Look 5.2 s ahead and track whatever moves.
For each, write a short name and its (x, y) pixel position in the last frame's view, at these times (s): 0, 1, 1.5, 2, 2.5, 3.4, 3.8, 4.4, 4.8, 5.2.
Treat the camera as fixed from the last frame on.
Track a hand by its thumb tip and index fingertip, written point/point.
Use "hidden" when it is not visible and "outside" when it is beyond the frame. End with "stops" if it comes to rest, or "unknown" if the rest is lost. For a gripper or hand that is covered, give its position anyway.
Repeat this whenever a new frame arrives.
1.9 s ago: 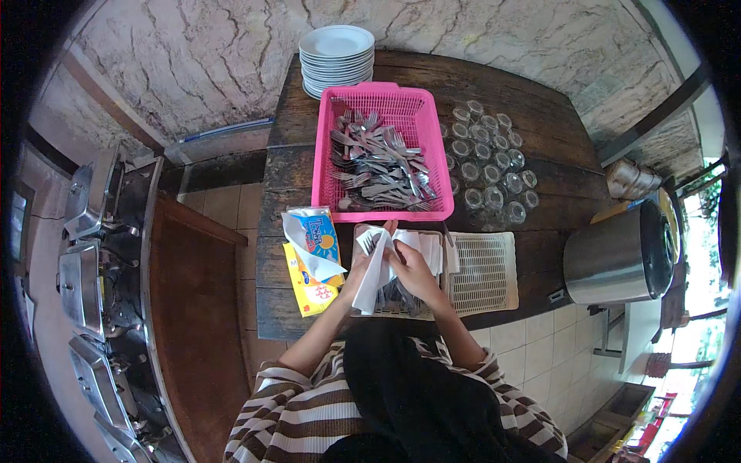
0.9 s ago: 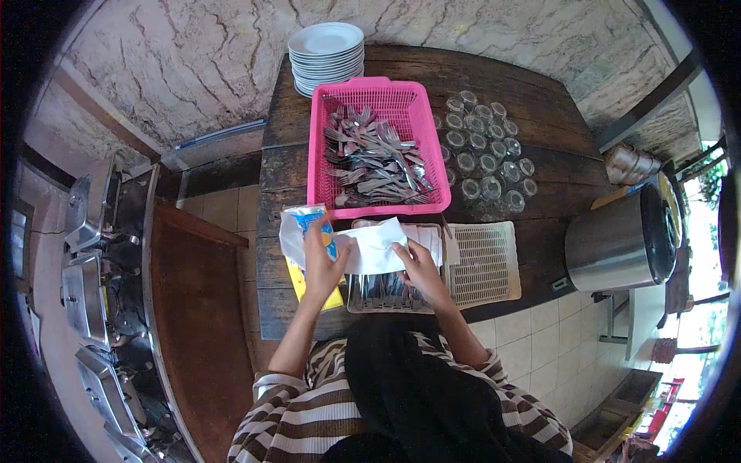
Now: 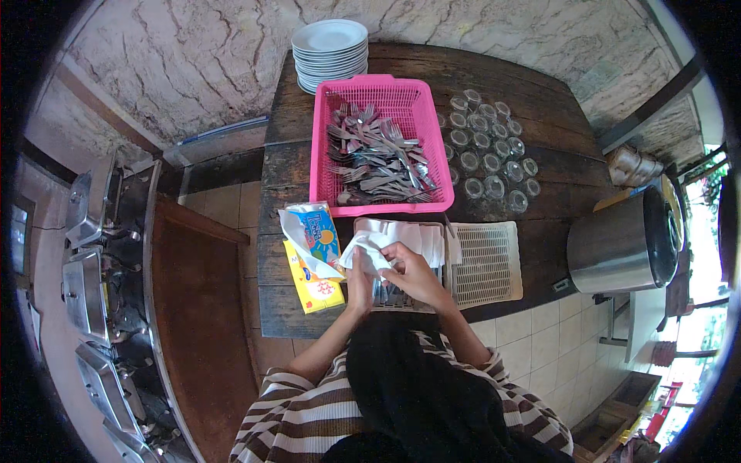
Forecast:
white paper napkin: (366, 251) (359, 252) (359, 252) (368, 250) (382, 243) (394, 250) (430, 254) (484, 261) (484, 251) (486, 242)
metal fork and spoon pair: (389, 266) (389, 269) (388, 258) (389, 269) (391, 268) (416, 272) (448, 279) (487, 293) (494, 281) (497, 272)
left hand: (356, 250)/(367, 247) (349, 245)/(353, 238) (346, 244)/(361, 234) (367, 248)/(366, 238) (386, 258)/(372, 237) (364, 245)/(375, 240) (426, 259)/(430, 260) (481, 266)/(482, 270) (481, 261)/(481, 257) (489, 251)/(485, 247)
right hand: (384, 269)/(385, 254) (384, 270)/(389, 259) (387, 263)/(389, 256) (390, 264)/(385, 263) (394, 260)/(395, 255) (415, 272)/(419, 269) (449, 277)/(448, 270) (485, 299)/(479, 290) (498, 285)/(486, 288) (500, 284)/(494, 287)

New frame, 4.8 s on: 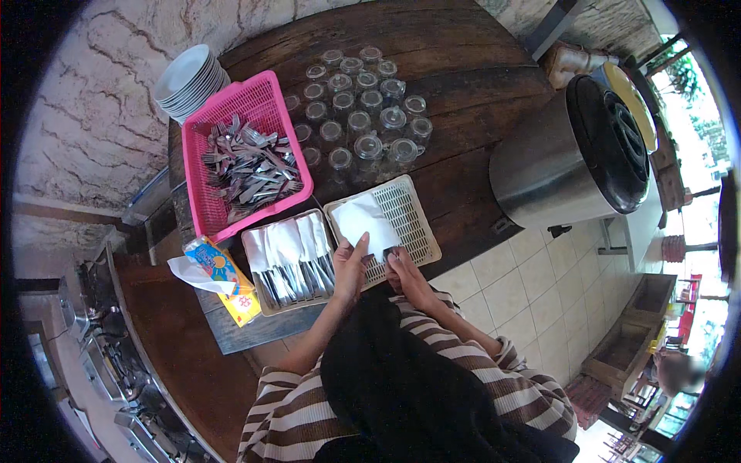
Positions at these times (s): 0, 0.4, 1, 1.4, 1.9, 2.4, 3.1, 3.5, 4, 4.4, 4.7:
white paper napkin: (366, 225) (365, 214) (356, 197) (370, 196) (368, 199) (376, 201) (393, 211) (394, 207) (389, 198) (388, 204) (384, 207)
metal fork and spoon pair: (388, 253) (391, 241) (392, 230) (405, 219) (402, 215) (409, 215) (417, 225) hidden hidden hidden (396, 234)
left hand: (362, 238)/(364, 233) (369, 224)/(366, 219) (360, 206)/(360, 202) (381, 209)/(373, 201) (377, 212)/(370, 204) (383, 225)/(379, 217) (388, 234)/(391, 223) (376, 206)/(359, 181) (362, 198)/(359, 194) (385, 221)/(383, 209) (389, 218)/(389, 213)
right hand: (392, 257)/(386, 261) (399, 255)/(397, 258) (409, 254)/(405, 242) (414, 233)/(409, 232) (406, 228)/(397, 230) (409, 224)/(400, 227) (412, 225)/(406, 225) (414, 227)/(411, 228) (416, 223)/(410, 222) (412, 228)/(409, 226) (399, 236)/(395, 229)

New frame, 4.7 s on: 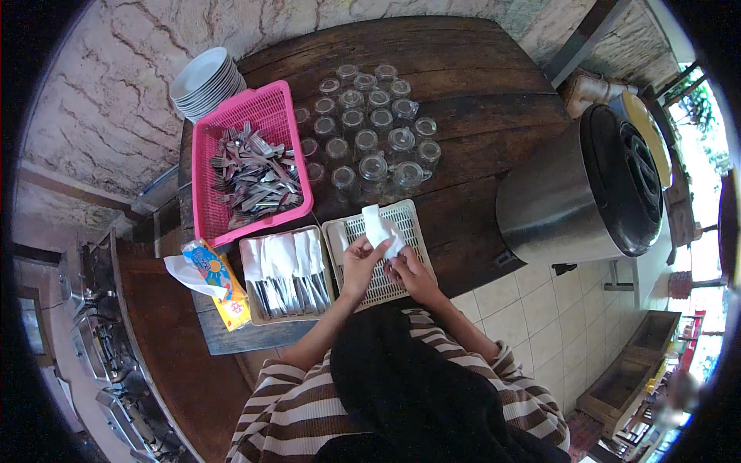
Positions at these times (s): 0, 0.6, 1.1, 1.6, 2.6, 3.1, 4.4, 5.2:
white paper napkin: (382, 231) (368, 235) (360, 238) (356, 238) (355, 236) (355, 237) (356, 234) (352, 241)
metal fork and spoon pair: (391, 260) (375, 266) (367, 267) (365, 263) (364, 263) (364, 265) (363, 262) (364, 270)
left hand: (385, 243)/(386, 238) (374, 247)/(371, 243) (367, 262)/(358, 255) (363, 267)/(352, 254) (369, 281)/(368, 263) (368, 286)/(367, 269) (369, 280)/(362, 257) (301, 269)/(297, 255)
right hand: (394, 262)/(392, 254) (370, 232)/(367, 234) (361, 223)/(364, 223) (365, 238)/(371, 230) (370, 261)/(361, 254) (367, 252)/(368, 249) (367, 248)/(355, 235) (339, 216)/(337, 205)

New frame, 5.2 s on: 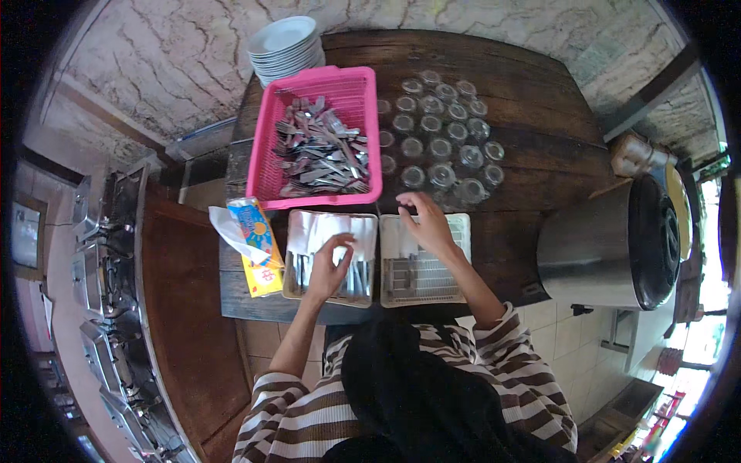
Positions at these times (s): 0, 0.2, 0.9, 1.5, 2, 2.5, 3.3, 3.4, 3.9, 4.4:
metal fork: hidden hidden hidden (294, 151) (240, 180) (260, 199) (261, 246) (244, 258) (227, 260) (247, 254)
metal spoon: hidden hidden hidden hidden (303, 199) (295, 191) (262, 221) (242, 252) (229, 263) (249, 256)
white paper napkin: (233, 235) (233, 235) (233, 235) (233, 235) (233, 235) (233, 235) (233, 235) (233, 235) (240, 231) (241, 220)
left hand: (352, 252)/(351, 239) (317, 216)/(315, 204) (326, 210)/(328, 194) (278, 157)/(303, 153) (243, 179)/(251, 165) (259, 200)/(267, 197) (257, 245)/(257, 228) (242, 258)/(247, 245) (226, 261)/(233, 254) (248, 257)/(255, 247)
right hand: (403, 211)/(404, 200) (364, 185)/(363, 169) (357, 162)/(362, 159) (305, 157)/(308, 152) (309, 198)/(308, 188) (301, 188)/(306, 189) (267, 206)/(269, 197) (253, 240)/(256, 224) (237, 207)/(243, 196) (233, 209)/(241, 194)

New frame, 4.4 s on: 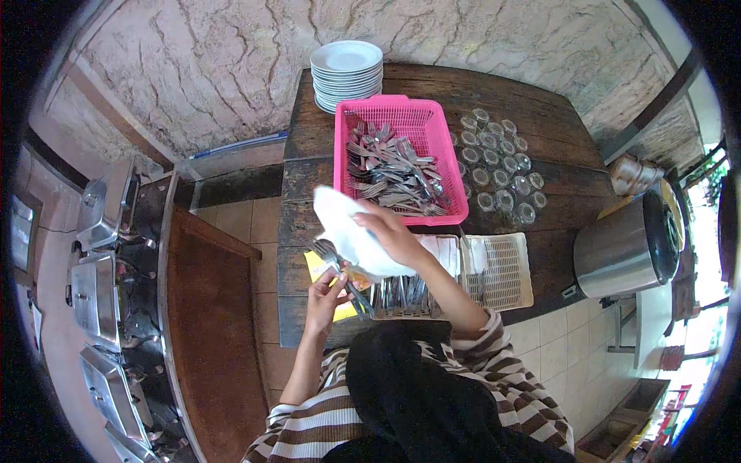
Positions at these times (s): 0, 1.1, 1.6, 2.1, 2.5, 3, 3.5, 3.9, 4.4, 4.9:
metal fork: (342, 274) (389, 273) (435, 236) (401, 233) (444, 225) (449, 232) (425, 232) (375, 289) (371, 296) (368, 295)
metal spoon: (344, 277) (392, 271) (434, 232) (399, 231) (439, 222) (444, 230) (423, 229) (371, 284) (369, 293) (366, 292)
white paper napkin: (353, 235) (379, 225) (394, 231) (385, 220) (382, 246) (400, 259) (391, 267) (386, 262) stops
left hand: (345, 277)/(348, 267) (385, 286)/(386, 276) (375, 229)/(382, 215) (375, 219)/(375, 211) (378, 228)/(374, 210) (352, 240)/(349, 235) (355, 260)/(354, 261) (344, 265)/(346, 265) (361, 285)/(359, 280) (356, 282)/(356, 280)
right hand: (351, 223)/(347, 209) (379, 272)/(377, 261) (425, 235)/(423, 247) (387, 232)/(400, 222) (422, 226)/(427, 209) (440, 236)/(433, 220) (423, 247)/(431, 231) (374, 293)/(368, 295) (368, 292)/(363, 298) (385, 296)/(384, 296)

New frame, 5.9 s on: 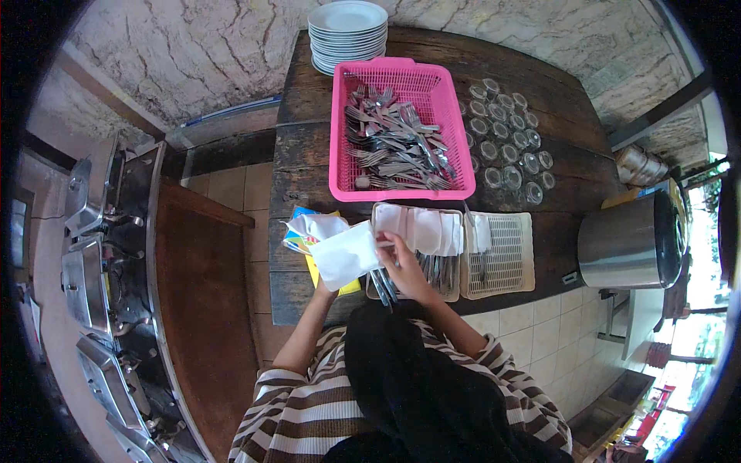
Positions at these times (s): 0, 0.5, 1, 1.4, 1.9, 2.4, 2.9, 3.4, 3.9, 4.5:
metal fork: (380, 281) (384, 284) (391, 274) (393, 274) (399, 246) (397, 246) (392, 253) (403, 264) (443, 275) (503, 267)
metal spoon: (383, 281) (388, 284) (393, 274) (397, 274) (401, 247) (398, 248) (393, 254) (404, 266) (443, 277) (503, 268)
white paper napkin: (346, 255) (348, 253) (359, 241) (364, 237) (367, 249) (364, 242) (368, 238) (383, 248) (424, 252) (494, 242)
left hand: (350, 257)/(349, 240) (348, 248)/(359, 236) (336, 243)/(343, 227) (355, 241)/(350, 232) (358, 235)/(349, 233) (336, 236)/(330, 231) (362, 254)/(359, 240) (377, 247)/(379, 242) (426, 242)/(426, 232) (498, 234)/(494, 228)
right hand: (379, 255)/(380, 242) (374, 257)/(377, 253) (381, 243)/(380, 245) (387, 237)/(384, 237) (382, 245)/(382, 242) (386, 246)/(381, 238) (384, 250)/(390, 238) (394, 264)/(406, 244) (440, 265)/(435, 268) (509, 254)/(501, 253)

